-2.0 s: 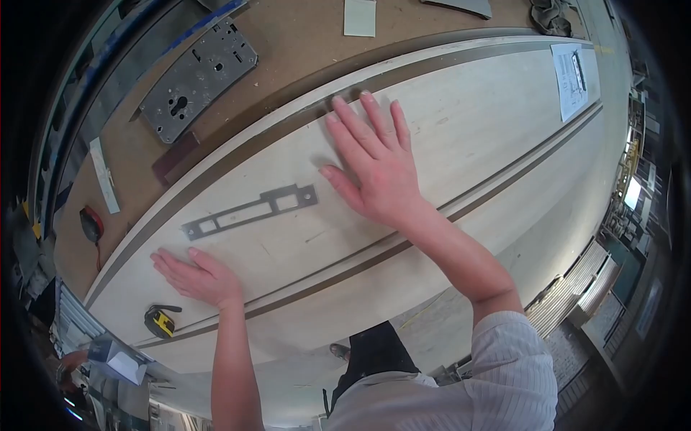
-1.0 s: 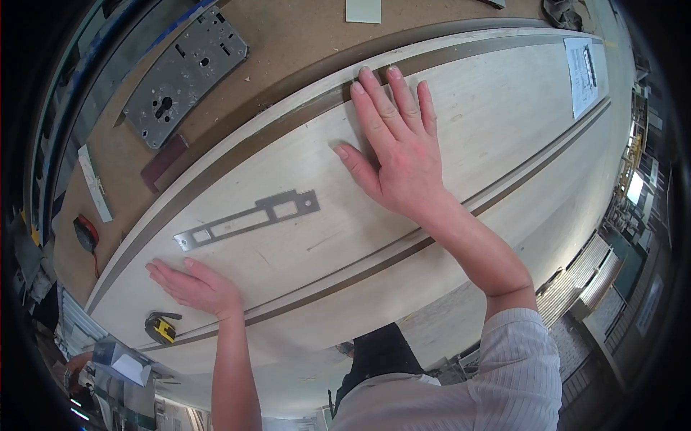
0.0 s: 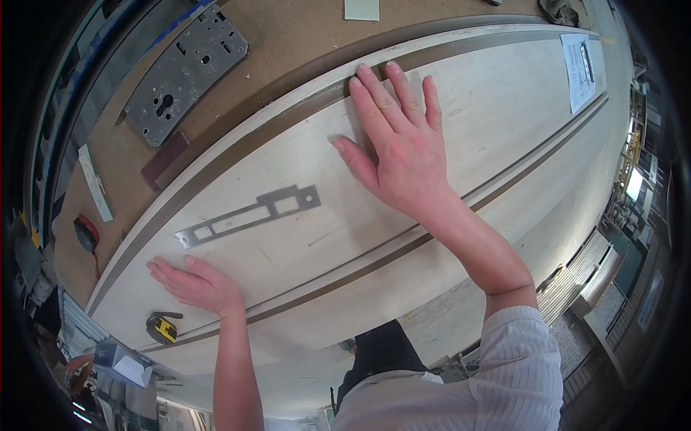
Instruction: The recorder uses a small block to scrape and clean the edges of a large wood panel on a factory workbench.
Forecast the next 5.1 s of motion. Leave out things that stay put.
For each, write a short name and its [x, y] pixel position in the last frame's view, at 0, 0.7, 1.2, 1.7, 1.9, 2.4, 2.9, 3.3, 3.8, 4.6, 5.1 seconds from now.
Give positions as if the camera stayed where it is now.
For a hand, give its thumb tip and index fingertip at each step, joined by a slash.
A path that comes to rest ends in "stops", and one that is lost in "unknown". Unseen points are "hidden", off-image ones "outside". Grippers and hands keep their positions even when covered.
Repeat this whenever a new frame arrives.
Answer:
small pale wood scraper card: [362, 9] [362, 9] [362, 9] [362, 9] [362, 9] [362, 9] outside [376, 113] [447, 78] [429, 106] [370, 41]
right hand: [347, 139]/[362, 83] [339, 142]/[363, 81] [323, 154]/[344, 92] [338, 144]/[361, 82] [337, 147]/[358, 87] [366, 21]/outside outside [379, 58]/[381, 48] [442, 79]/[439, 74] [451, 124]/[423, 80] [389, 57]/[368, 30]

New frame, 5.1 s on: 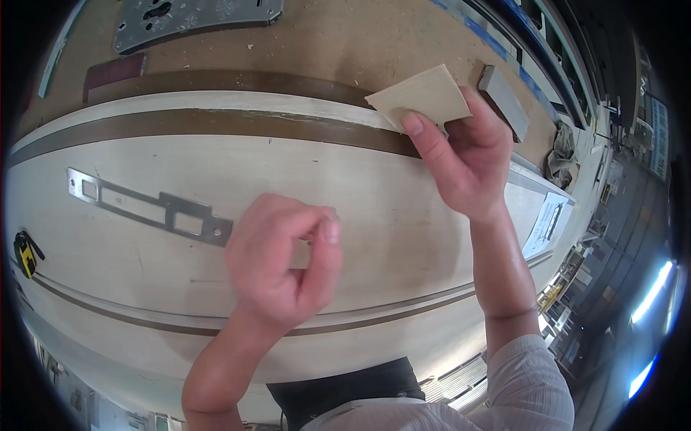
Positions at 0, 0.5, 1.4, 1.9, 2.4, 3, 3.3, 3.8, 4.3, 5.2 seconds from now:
small pale wood scraper card: [419, 100] [377, 98] [374, 89] [380, 89] [365, 86] [374, 90] [370, 86] [355, 88] [377, 74] [331, 81]
left hand: [329, 219]/[325, 219] [342, 229]/[340, 222] [333, 238]/[337, 227] [335, 237]/[340, 224] stops
right hand: [409, 131]/[412, 89] [379, 129]/[376, 108] [379, 124]/[376, 86] [386, 120]/[380, 83] [370, 113]/[366, 83] [380, 120]/[373, 82] [374, 115]/[370, 82] [362, 117]/[356, 79] [377, 101]/[372, 70] [345, 100]/[347, 85]

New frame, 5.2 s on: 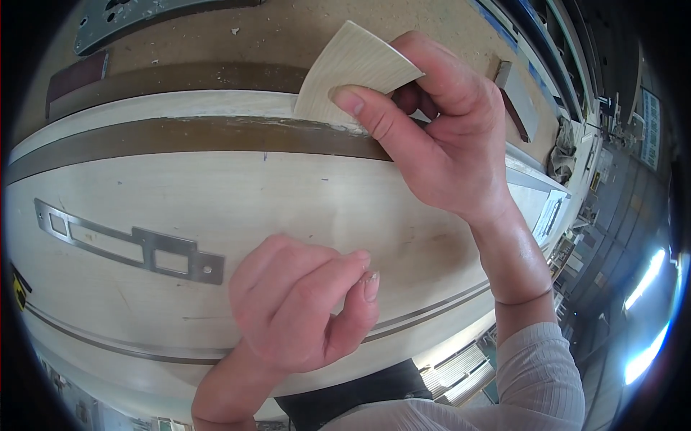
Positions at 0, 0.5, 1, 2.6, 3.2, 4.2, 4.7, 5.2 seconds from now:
small pale wood scraper card: [354, 75] [384, 89] [421, 62] [339, 70] [331, 69] [366, 66] [353, 35] [283, 61]
right hand: [359, 99]/[362, 80] [381, 122]/[377, 79] [402, 105]/[403, 59] [343, 110]/[336, 74] [335, 106]/[321, 74] [359, 99]/[360, 63] [337, 79]/[334, 35] [287, 100]/[278, 69]

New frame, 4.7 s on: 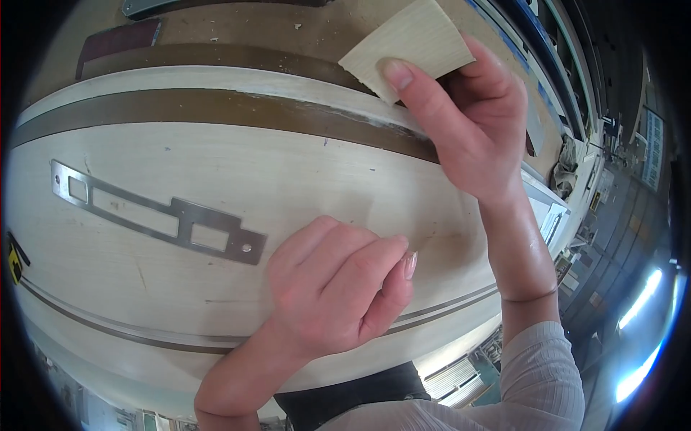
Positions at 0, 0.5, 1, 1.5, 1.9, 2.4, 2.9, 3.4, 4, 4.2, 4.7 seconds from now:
small pale wood scraper card: [407, 48] [347, 61] [325, 61] [319, 47] [334, 38] [313, 36] [305, 25] [300, 25] [461, 28] [454, 128] [409, 271]
left hand: [389, 250]/[395, 243] [390, 249]/[397, 242] [390, 249]/[398, 243] [393, 250]/[398, 245] [392, 249]/[397, 245] [391, 249]/[396, 247] [391, 249]/[396, 247] [391, 249]/[397, 248] [389, 248]/[393, 245] [391, 253]/[373, 227] [380, 263]/[309, 184]
right hand: [389, 84]/[391, 46] [346, 95]/[341, 67] [332, 103]/[321, 68] [314, 86]/[308, 60] [326, 66]/[323, 44] [309, 62]/[302, 40] [296, 47]/[297, 38] [300, 56]/[285, 49] [455, 44]/[440, 25] [469, 144]/[446, 119] [411, 277]/[412, 256]

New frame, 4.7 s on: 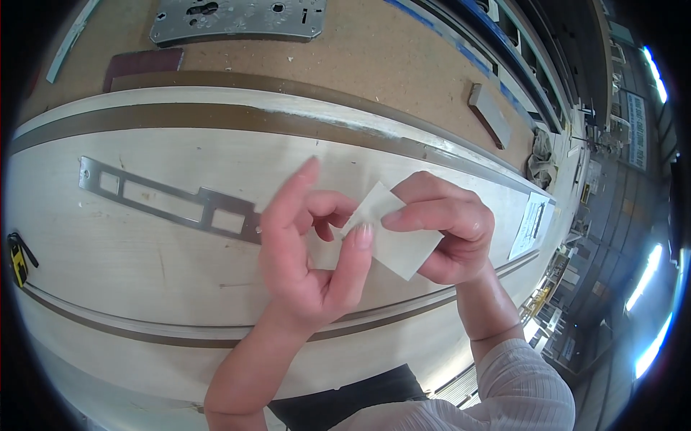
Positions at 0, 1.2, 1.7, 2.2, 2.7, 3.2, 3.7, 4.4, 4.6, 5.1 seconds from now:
small pale wood scraper card: [390, 231] [430, 165] [436, 178] [428, 176] [417, 183] [412, 181] [415, 180] [414, 179] [414, 178] [401, 178]
left hand: [367, 229]/[311, 164] [362, 228]/[365, 207] outside outside outside outside stops
right hand: [394, 242]/[391, 219] [431, 169]/[424, 167] [431, 177]/[431, 168] [415, 173]/[417, 171] [403, 173]/[411, 167] [398, 171]/[409, 163] [400, 168]/[409, 160] [398, 166]/[408, 160] [397, 166]/[406, 160] [384, 167]/[395, 161]

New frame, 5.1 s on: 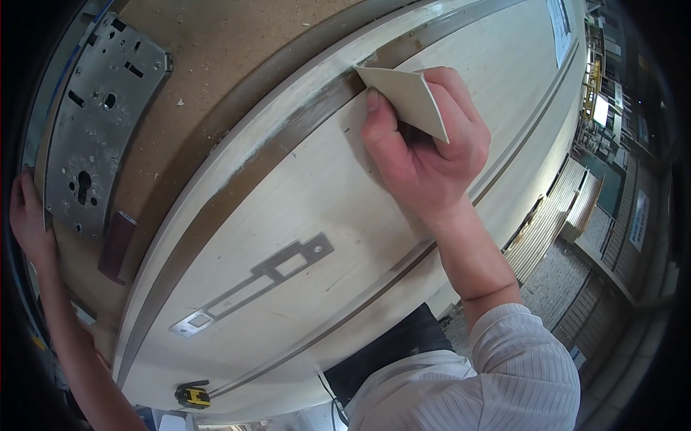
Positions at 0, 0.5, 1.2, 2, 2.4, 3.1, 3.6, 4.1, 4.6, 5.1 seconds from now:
small pale wood scraper card: [407, 99] [388, 115] [364, 136] [336, 162] [323, 174] [295, 201] [285, 212] [274, 223] [292, 207] [278, 221]
left hand: [31, 174]/[32, 166] [31, 172]/[31, 166] [30, 166]/[32, 164] [31, 164]/[32, 164] stops
right hand: [379, 97]/[386, 85] [360, 114]/[368, 100] [344, 127]/[346, 117] [320, 153]/[315, 143] [308, 164]/[298, 155] [291, 183]/[271, 181] [283, 196]/[264, 193] [277, 205]/[253, 201] [280, 196]/[266, 188] [276, 204]/[255, 200]

